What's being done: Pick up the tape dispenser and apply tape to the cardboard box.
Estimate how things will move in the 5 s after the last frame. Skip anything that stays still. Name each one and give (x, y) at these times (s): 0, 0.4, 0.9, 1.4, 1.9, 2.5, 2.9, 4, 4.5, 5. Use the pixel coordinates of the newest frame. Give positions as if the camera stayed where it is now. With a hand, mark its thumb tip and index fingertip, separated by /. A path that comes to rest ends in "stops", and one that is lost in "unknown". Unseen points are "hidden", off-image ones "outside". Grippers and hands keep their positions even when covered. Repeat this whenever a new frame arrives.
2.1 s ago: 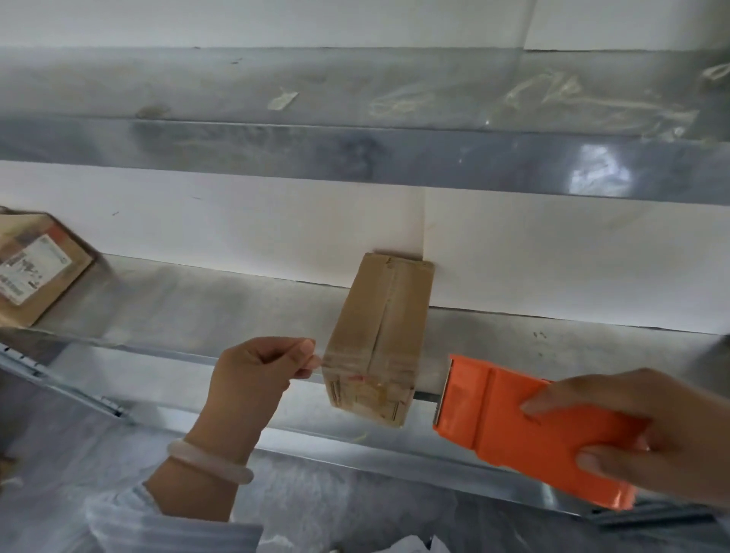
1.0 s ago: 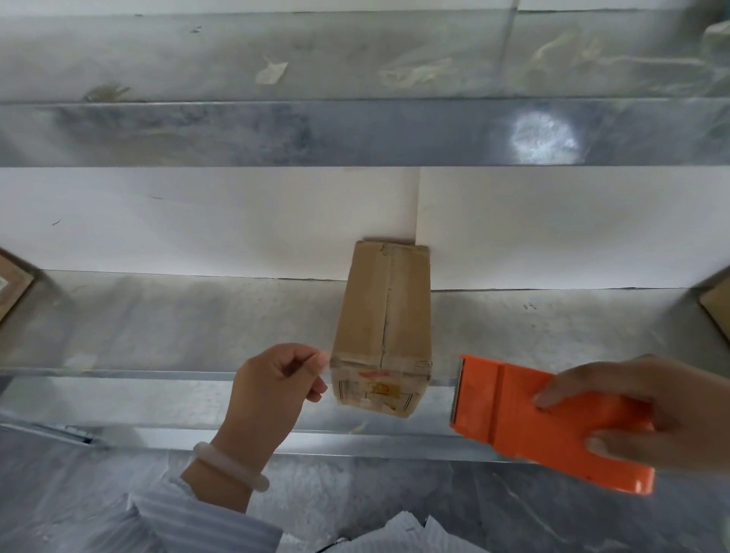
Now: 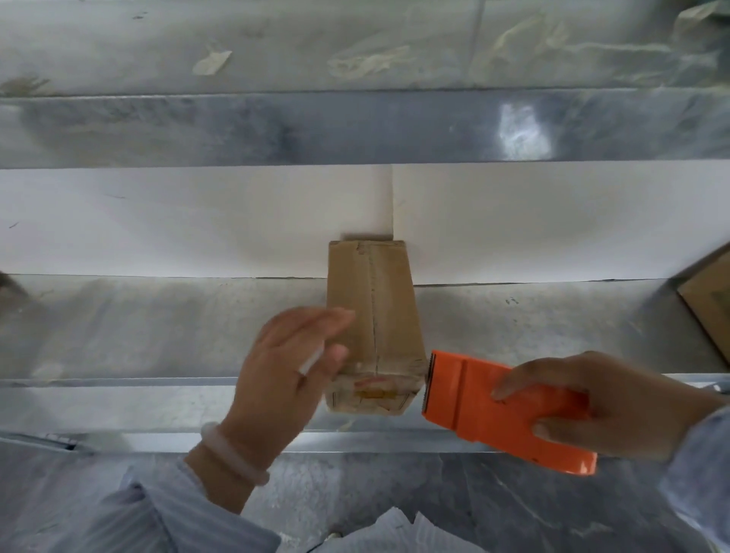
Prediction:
orange tape dispenser with tape roll: hidden (534, 418) (529, 442) (561, 480) (525, 348) (499, 318) stops

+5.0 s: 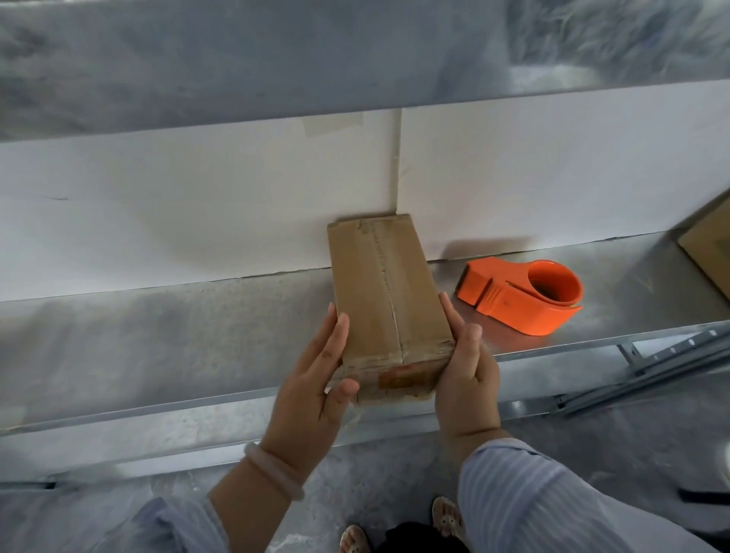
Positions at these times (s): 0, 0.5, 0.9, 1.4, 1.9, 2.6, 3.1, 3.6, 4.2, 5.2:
small brown cardboard box: (388, 308) (383, 308) (387, 305) (386, 302) (385, 305) (387, 311) (384, 315) (384, 313) (386, 306) (357, 328)
left hand: (352, 367)/(341, 307) (379, 367)/(384, 346) (363, 360)/(352, 296) (386, 351)/(354, 291) (360, 351)/(353, 299) (343, 348)/(340, 302) (395, 379)/(389, 341) (364, 374)/(383, 344) (384, 371)/(386, 354) (347, 379)/(321, 315)
right hand: (471, 319)/(439, 292) (429, 367)/(417, 317) (439, 364)/(432, 307) (398, 344)/(436, 299) (445, 337)/(441, 297) (464, 332)/(433, 302) (409, 373)/(400, 319) (426, 364)/(403, 332) (415, 368)/(405, 353) (409, 389)/(389, 339)

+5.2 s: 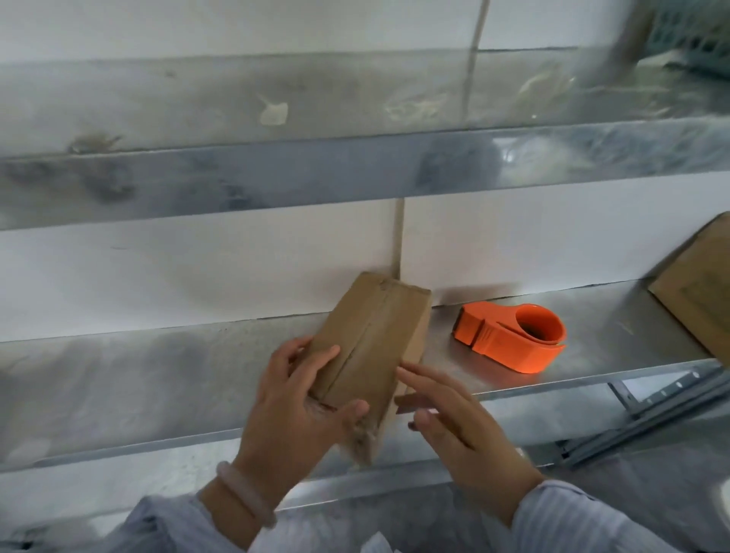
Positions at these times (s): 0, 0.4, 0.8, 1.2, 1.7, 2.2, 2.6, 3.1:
small brown cardboard box: (368, 359) (355, 369) (361, 359) (380, 364) (390, 352) (402, 341) (469, 347) (469, 347)
orange tape dispenser with tape roll: (510, 336) (510, 336) (510, 336) (510, 336) (510, 336) (508, 332) (535, 316) (566, 318)
left hand: (361, 402)/(335, 349) (323, 391)/(310, 331) (300, 361)/(287, 319) (310, 352)/(300, 345) (390, 430)/(360, 349) (403, 427)/(354, 344) (447, 345)/(404, 288) (634, 377)/(521, 285)
right hand: (414, 412)/(396, 369) (405, 332)/(406, 287) (438, 337)/(437, 315) (441, 333)/(441, 331) (440, 385)/(444, 372) (515, 350)/(514, 305) (559, 322)/(533, 320) (646, 341)/(555, 339)

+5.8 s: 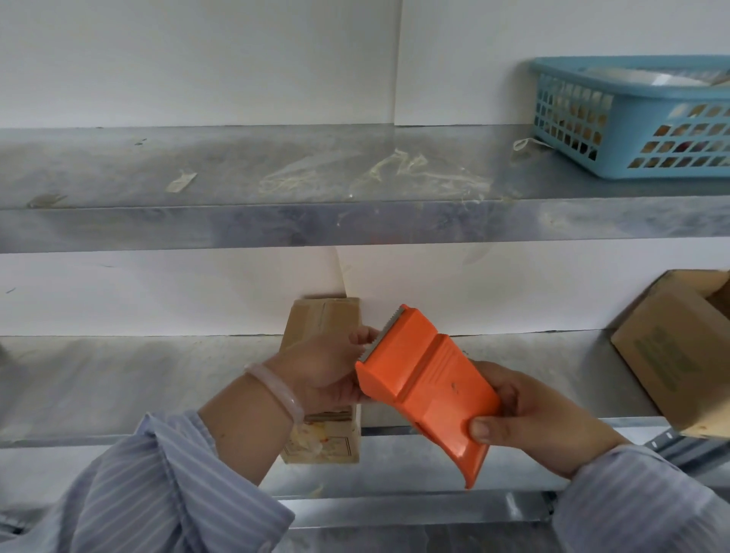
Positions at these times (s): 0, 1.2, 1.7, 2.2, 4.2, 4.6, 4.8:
orange tape dispenser with tape roll: (431, 390) (426, 408) (450, 414) (456, 423) hidden hidden hidden
left hand: (386, 346)/(400, 356) (382, 335)/(393, 332) (379, 362)/(393, 354) (379, 373)/(391, 372) unknown
right hand: (467, 426)/(431, 376) (455, 455)/(436, 370) (491, 438)/(452, 402) (466, 480)/(439, 450) unknown

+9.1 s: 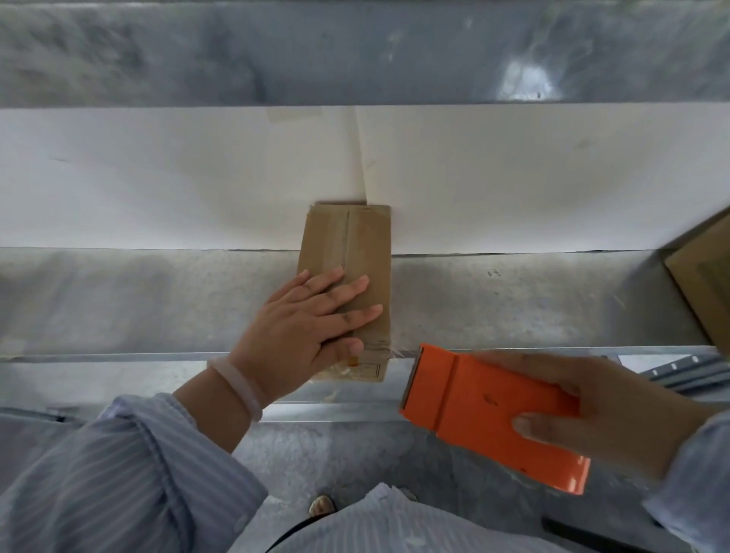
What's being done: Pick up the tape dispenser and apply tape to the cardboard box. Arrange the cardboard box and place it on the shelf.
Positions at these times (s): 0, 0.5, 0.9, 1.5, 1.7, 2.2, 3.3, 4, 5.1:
orange tape dispenser with tape roll: hidden hidden (472, 390) (517, 361) (521, 322) (528, 281) (526, 300) stops

